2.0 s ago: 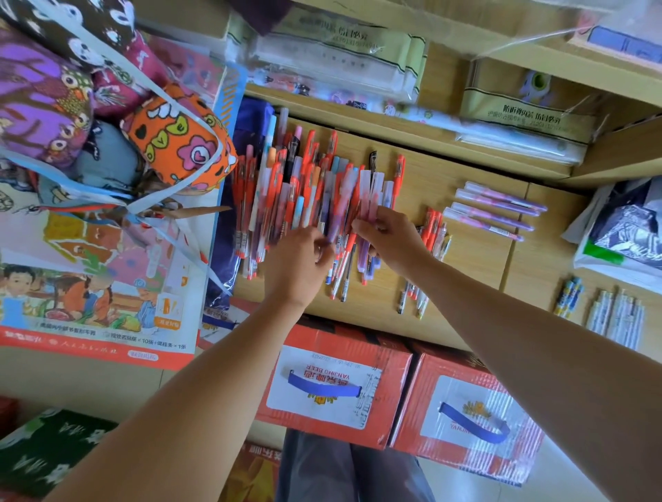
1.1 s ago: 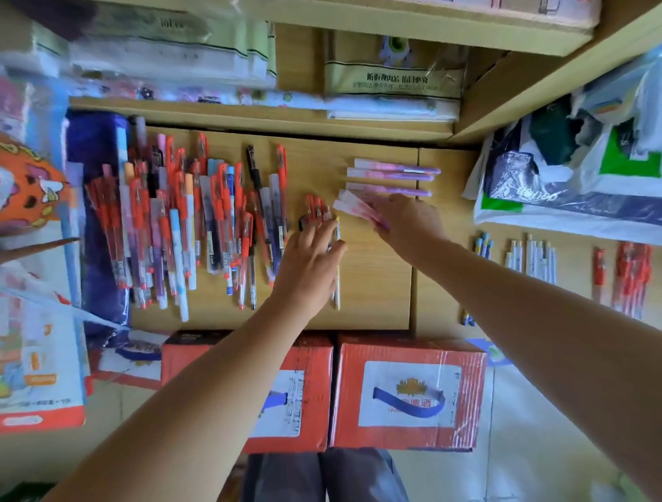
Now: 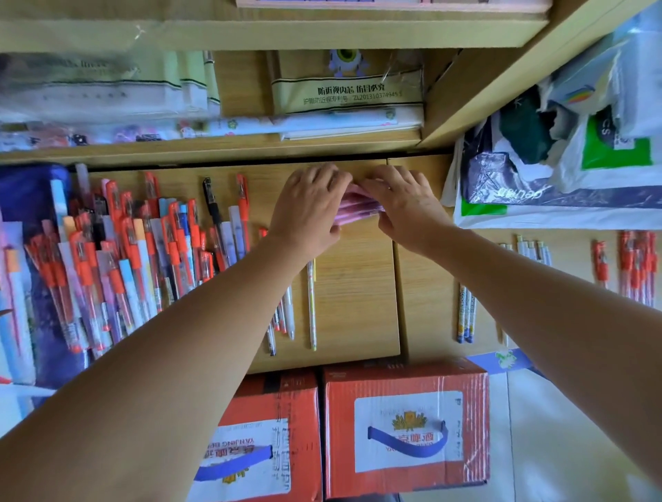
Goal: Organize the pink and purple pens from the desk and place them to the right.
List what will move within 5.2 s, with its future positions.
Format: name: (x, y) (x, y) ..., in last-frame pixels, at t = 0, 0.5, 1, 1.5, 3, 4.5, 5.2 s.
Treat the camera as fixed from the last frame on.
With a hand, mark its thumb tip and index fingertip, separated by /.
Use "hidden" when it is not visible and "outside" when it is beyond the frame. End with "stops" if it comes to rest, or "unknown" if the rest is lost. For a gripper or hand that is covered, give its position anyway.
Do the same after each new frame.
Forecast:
set of pink and purple pens: (357, 194) (365, 189) (354, 190) (359, 188) (368, 186) stops
left hand: (333, 228)/(338, 181) (337, 210)/(338, 174) (334, 224)/(305, 176) (328, 227)/(313, 182) (169, 331)/(175, 293) (108, 323)/(119, 332) (109, 322)/(111, 336)
right hand: (382, 213)/(363, 177) (371, 205)/(370, 173) (375, 217)/(364, 171) (375, 215)/(366, 173) (224, 290)/(243, 307) (183, 286)/(199, 273) (170, 294)/(196, 287)

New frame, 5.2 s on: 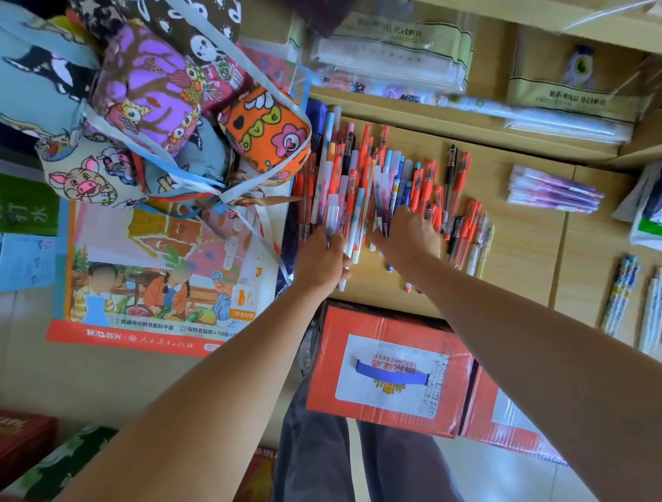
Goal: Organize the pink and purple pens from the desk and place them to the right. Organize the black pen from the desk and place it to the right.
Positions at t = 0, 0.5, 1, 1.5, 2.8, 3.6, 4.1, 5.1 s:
pink and purple pen: (384, 203) (401, 216) (531, 203) (554, 192) hidden hidden hidden hidden
bunch of blue-purple pens with frosted caps: (332, 234) (370, 231) (464, 218) (486, 219) (562, 243) (548, 250) (539, 244) (547, 244)
left hand: (337, 234)/(342, 244) (400, 215)/(385, 234) (462, 208)/(473, 227) (492, 205)/(494, 211) (526, 246)/(529, 222) (528, 256)/(525, 230) (490, 257)/(501, 225) (400, 280)/(419, 244)
right hand: (373, 228)/(396, 228) (394, 246)/(402, 245) (534, 222)/(530, 208) (573, 198)/(572, 182) (568, 252)/(563, 246) (559, 264)/(566, 241) (547, 256)/(557, 233) (461, 261)/(481, 252)

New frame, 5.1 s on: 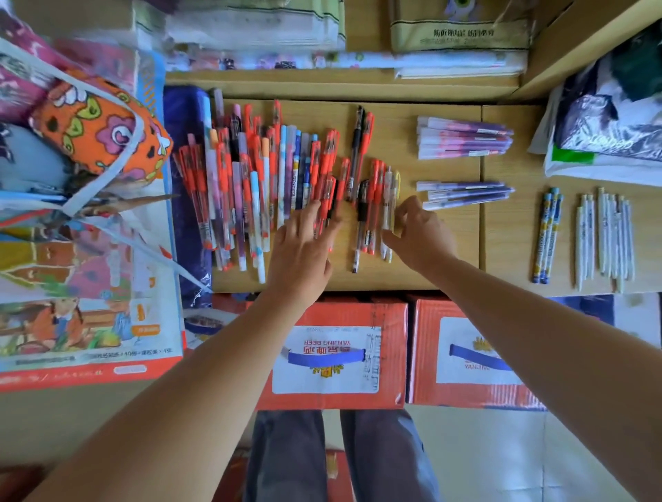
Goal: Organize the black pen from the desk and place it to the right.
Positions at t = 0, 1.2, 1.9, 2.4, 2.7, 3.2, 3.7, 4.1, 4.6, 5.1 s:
bunch of black-capped pens: (355, 151) (354, 140) (366, 146) (381, 169) (398, 177) (401, 193) (418, 206) (456, 214) (406, 200) (392, 204)
black-capped gel pen: hidden hidden (329, 222) (328, 216) (328, 212) (328, 220) (402, 205) hidden hidden hidden
white pen with yellow cap: (393, 215) (393, 215) (393, 215) (393, 215) (393, 215) (393, 215) (393, 215) (387, 198) (347, 189) (345, 187)
small bunch of red-capped pens: (375, 207) (375, 207) (375, 207) (375, 207) (375, 207) (375, 207) (375, 207) (363, 193) (317, 190) (315, 191)
left hand: (322, 260)/(333, 219) (315, 206)/(323, 169) (332, 226)/(327, 182) (312, 220)/(316, 211) (315, 224)/(312, 218) (330, 217)/(321, 228) (404, 211)/(396, 220) (383, 249)/(386, 225) (337, 241)/(336, 208) (341, 240)/(338, 207)
right hand: (381, 227)/(401, 214) (351, 157)/(368, 155) (357, 165)/(364, 172) (374, 185)/(373, 191) (391, 199)/(391, 203) (391, 204)/(394, 217) (412, 222)/(407, 232) (447, 223)/(441, 229) (399, 205)/(398, 216) (391, 209)/(402, 220)

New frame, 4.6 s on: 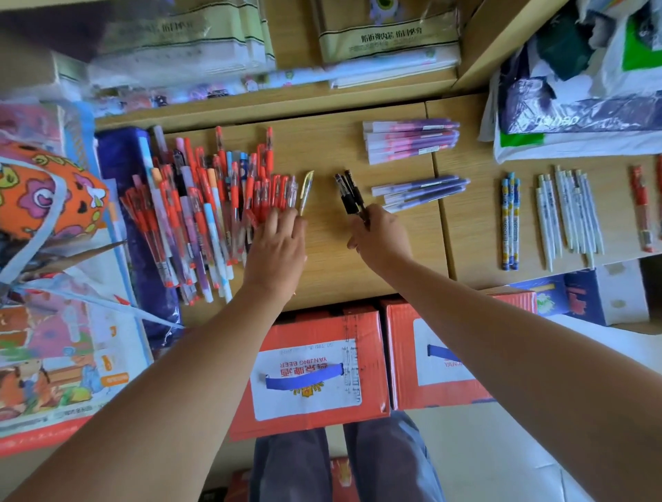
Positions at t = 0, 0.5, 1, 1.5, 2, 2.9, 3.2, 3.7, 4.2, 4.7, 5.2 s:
bunch of black-capped pens: (358, 210) (346, 215) (341, 213) (336, 222) stops
pair of black-capped pens: hidden hidden (187, 193) (187, 193) (187, 193) (189, 197) (183, 200) (192, 176) (338, 220) (339, 224) hidden
white pen with yellow cap: (303, 205) (299, 205) (302, 219) stops
small bunch of red-capped pens: (275, 209) (270, 211) (279, 211) (280, 230) stops
left hand: (301, 257)/(295, 226) (304, 257)/(296, 225) (299, 257)/(301, 232) (209, 263)/(187, 225) (195, 261)/(183, 232) (198, 270)/(181, 228) (208, 261)/(179, 225) (207, 260)/(172, 230) (245, 241)/(230, 214) (228, 244)/(205, 223) (196, 233)/(197, 209)
right hand: (355, 214)/(356, 225) (347, 219)/(360, 228) (343, 228)/(361, 214) (254, 221)/(258, 214) (176, 183)/(170, 140) (169, 178)/(173, 149) (165, 177)/(175, 166) (204, 122)/(201, 122) (322, 179)/(328, 178) (320, 176)/(324, 163) (224, 209)/(215, 193)

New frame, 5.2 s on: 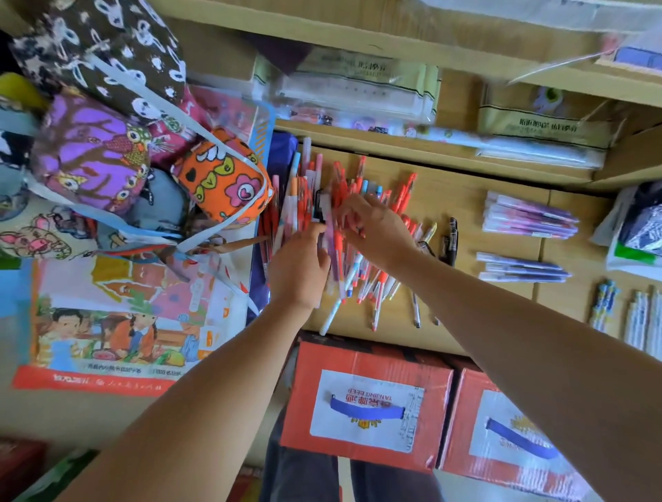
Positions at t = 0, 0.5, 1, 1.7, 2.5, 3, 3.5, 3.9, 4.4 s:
bunch of black-capped pens: (445, 264) (445, 264) (445, 264) (445, 264) (445, 264) (445, 264) (445, 264) (445, 264) (455, 282)
black-capped gel pen: hidden hidden hidden (317, 215) (333, 230) (343, 239) (354, 220) (431, 249) (449, 262)
left hand: (316, 245)/(320, 222) (322, 206)/(318, 169) (327, 205)/(322, 178) (321, 191)/(319, 180) (323, 228)/(338, 221) (322, 244)/(338, 240) (342, 257)/(330, 247) (340, 230)/(343, 216) (431, 248)/(416, 239)
right hand: (344, 230)/(340, 212) (350, 195)/(348, 165) (343, 201)/(360, 172) (350, 206)/(355, 185) (343, 223)/(355, 198) (337, 234)/(356, 210) (365, 189)/(371, 181) (446, 208)/(448, 203) (458, 255)/(466, 241)

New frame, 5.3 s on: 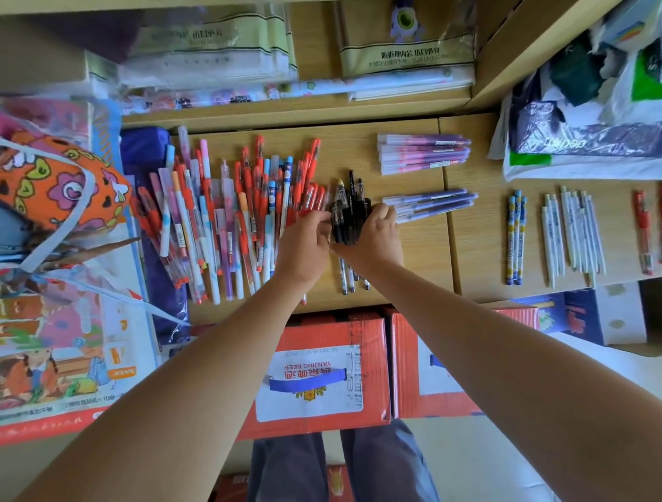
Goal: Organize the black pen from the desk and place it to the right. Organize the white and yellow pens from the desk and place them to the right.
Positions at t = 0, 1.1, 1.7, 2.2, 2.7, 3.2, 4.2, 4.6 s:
bunch of black-capped pens: (354, 230) (342, 219) (342, 222) (330, 220) stops
white pen with yellow cap: hidden (303, 201) (305, 202) (305, 202) (305, 202) (301, 212) (319, 236) (325, 234)
small bunch of red-capped pens: (309, 210) (286, 206) (282, 215) stops
red-capped gel pen: hidden hidden hidden hidden (284, 260) (286, 250) (325, 241) (326, 238)
left hand: (317, 231)/(327, 213) (297, 249)/(297, 214) (310, 253)/(309, 223) (324, 254)/(322, 230) (246, 260)/(238, 259) (246, 240)/(239, 237) (246, 220)/(234, 209) (246, 222)/(239, 221)
right hand: (330, 242)/(372, 212) (339, 232)/(363, 208) (358, 225)/(368, 197) (369, 225)/(381, 203) (269, 239)/(285, 237) (267, 241)/(298, 251) (311, 192)/(317, 206) (313, 189)/(323, 190)

